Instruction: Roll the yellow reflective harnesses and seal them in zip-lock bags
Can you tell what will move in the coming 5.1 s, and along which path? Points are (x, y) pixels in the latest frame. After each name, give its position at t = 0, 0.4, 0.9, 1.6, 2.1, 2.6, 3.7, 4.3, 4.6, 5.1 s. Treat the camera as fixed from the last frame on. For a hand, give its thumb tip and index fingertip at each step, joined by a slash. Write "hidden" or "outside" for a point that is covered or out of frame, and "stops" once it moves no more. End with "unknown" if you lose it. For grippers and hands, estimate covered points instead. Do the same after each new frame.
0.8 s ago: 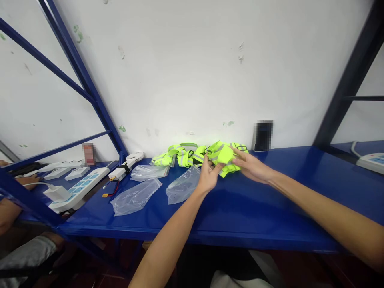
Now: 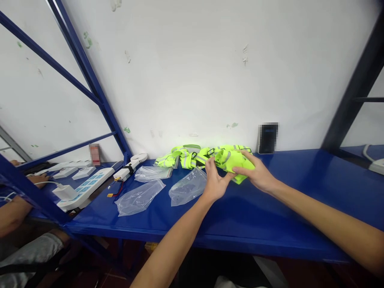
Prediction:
yellow reflective harness: (233, 163) (231, 173) (232, 177) (234, 188) (229, 187) (226, 186) (220, 183) (218, 186) (213, 180) (210, 178)
clear zip-lock bag: (188, 187) (192, 184) (197, 181) (200, 187) (199, 184) (203, 183) (205, 179) (206, 180) (212, 179) (211, 178)
left hand: (234, 171)/(219, 157) (213, 188)/(198, 166) (219, 193)/(210, 161) (231, 203)/(227, 172) (228, 200)/(223, 165) (229, 200)/(225, 169) (230, 198)/(225, 172) (231, 205)/(226, 173) (240, 199)/(229, 170) (236, 191)/(225, 172)
right hand: (232, 168)/(233, 152) (227, 173)/(228, 159) (229, 173)/(224, 169) (226, 182)/(219, 174) (222, 183)/(225, 178) (228, 174)/(225, 174) (222, 180)/(216, 179) (225, 187)/(218, 179) (223, 182)/(221, 178) (227, 185)/(219, 184)

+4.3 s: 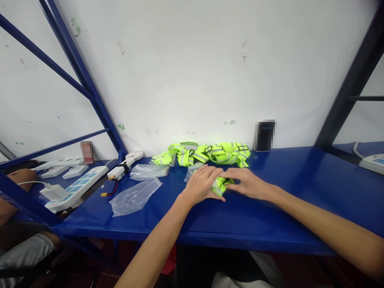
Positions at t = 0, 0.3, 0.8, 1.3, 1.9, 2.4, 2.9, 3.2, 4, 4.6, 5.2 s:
yellow reflective harness: (216, 183) (212, 177) (208, 176) (205, 177) (206, 182) (204, 179) (205, 179) (208, 180) (208, 181) (209, 182) (205, 179)
clear zip-lock bag: (205, 178) (211, 176) (209, 176) (208, 178) (210, 182) (207, 178) (208, 178) (211, 180) (211, 181) (211, 181) (208, 178)
left hand: (230, 202)/(224, 170) (239, 197)/(228, 167) (235, 189)/(224, 170) (225, 172)/(225, 170) (221, 168)/(217, 175) (215, 163)/(214, 166) (217, 159)/(218, 160) (221, 163)/(219, 156) (221, 162)/(220, 167) (223, 163)/(222, 168) (213, 158)/(213, 161)
right hand: (224, 184)/(216, 177) (222, 179)/(219, 175) (226, 183)/(218, 181) (226, 184)/(222, 184) (221, 182)/(226, 190) (222, 173)/(221, 177) (224, 181)/(219, 169) (223, 167)/(221, 172) (222, 169)/(222, 174) (224, 168)/(224, 172) (223, 179)/(223, 176)

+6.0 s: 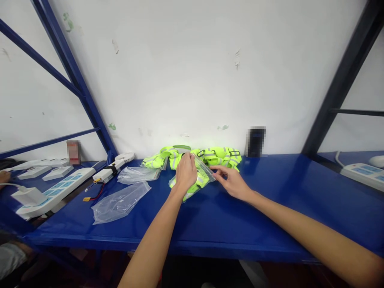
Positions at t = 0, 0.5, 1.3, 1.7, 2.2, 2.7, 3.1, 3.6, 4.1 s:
yellow reflective harness: (191, 180) (198, 185) (198, 185) (196, 182) (197, 183) (200, 180) (202, 183) (204, 182) (156, 135)
clear zip-lock bag: (193, 178) (201, 185) (200, 184) (199, 181) (199, 182) (202, 179) (203, 181) (205, 179) (157, 134)
left hand: (193, 157)/(194, 161) (214, 169)/(214, 171) (212, 167)/(211, 169) (208, 164)/(207, 166) (210, 165)/(210, 168) (208, 162)/(209, 164) (207, 164)/(209, 164) (194, 162)/(194, 154) (190, 173)/(189, 165)
right hand: (215, 175)/(210, 170) (217, 175)/(216, 178) (217, 177)/(220, 184) (215, 180)/(217, 184) (215, 174)/(219, 182) (217, 174)/(216, 178) (213, 174)/(223, 184) (214, 168)/(224, 184) (172, 124)/(173, 138)

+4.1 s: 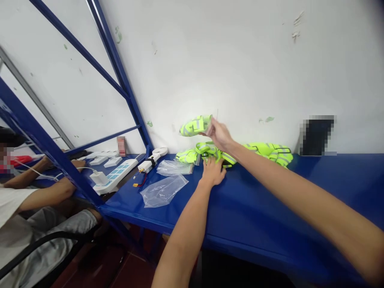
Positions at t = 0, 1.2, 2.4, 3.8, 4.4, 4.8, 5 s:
yellow reflective harness: (195, 126) (197, 138) stops
clear zip-lock bag: (197, 126) (197, 136) stops
yellow reflective harness: (214, 155) (228, 166) (234, 167) (238, 168) (230, 175) (232, 178) (234, 180)
left hand: (225, 168)/(224, 159) (222, 158)/(224, 155) (240, 162)/(233, 145) (224, 131)/(213, 121) (216, 139)/(222, 137) (222, 149)/(224, 148) (230, 155)/(228, 154)
right hand: (210, 115)/(211, 129) (246, 180)/(236, 161) (252, 162)/(252, 172) (243, 120)/(237, 114) (228, 146)/(233, 125) (237, 153)/(234, 144) (241, 157)/(237, 150)

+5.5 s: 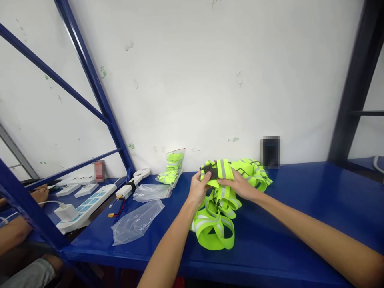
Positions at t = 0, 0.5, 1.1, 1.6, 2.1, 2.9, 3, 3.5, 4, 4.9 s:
yellow reflective harness: (216, 203) (219, 208) (221, 209) (219, 218) (217, 217) (220, 213) (221, 211) (223, 214) (216, 210) (220, 210)
left hand: (212, 174)/(213, 170) (217, 186)/(215, 169) (221, 187)/(214, 183) (212, 187)/(209, 185) (205, 188)/(212, 185) (219, 177)/(213, 168) (226, 184)/(224, 177) (226, 198)/(230, 181) (209, 171)/(221, 178) (220, 192)/(221, 181)
right hand: (218, 182)/(214, 166) (218, 192)/(213, 178) (222, 191)/(218, 182) (216, 187)/(212, 181) (217, 179)/(221, 167) (227, 169)/(225, 163) (228, 169)/(227, 161) (230, 172)/(226, 159) (234, 186)/(216, 180) (224, 180)/(224, 160)

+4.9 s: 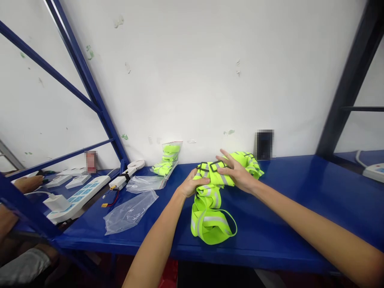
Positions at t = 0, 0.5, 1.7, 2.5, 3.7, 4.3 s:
yellow reflective harness: (211, 198) (216, 187) (211, 203) (211, 181) (212, 182) (210, 185)
left hand: (212, 182)/(214, 172) (212, 173)/(215, 167) (208, 197)/(211, 187) (210, 185)/(202, 168) (211, 196)/(216, 189) (213, 185)/(212, 173)
right hand: (217, 170)/(217, 152) (217, 166)/(216, 154) (211, 191)/(204, 185) (210, 180)/(215, 166) (216, 191)/(211, 173) (210, 195)/(205, 184)

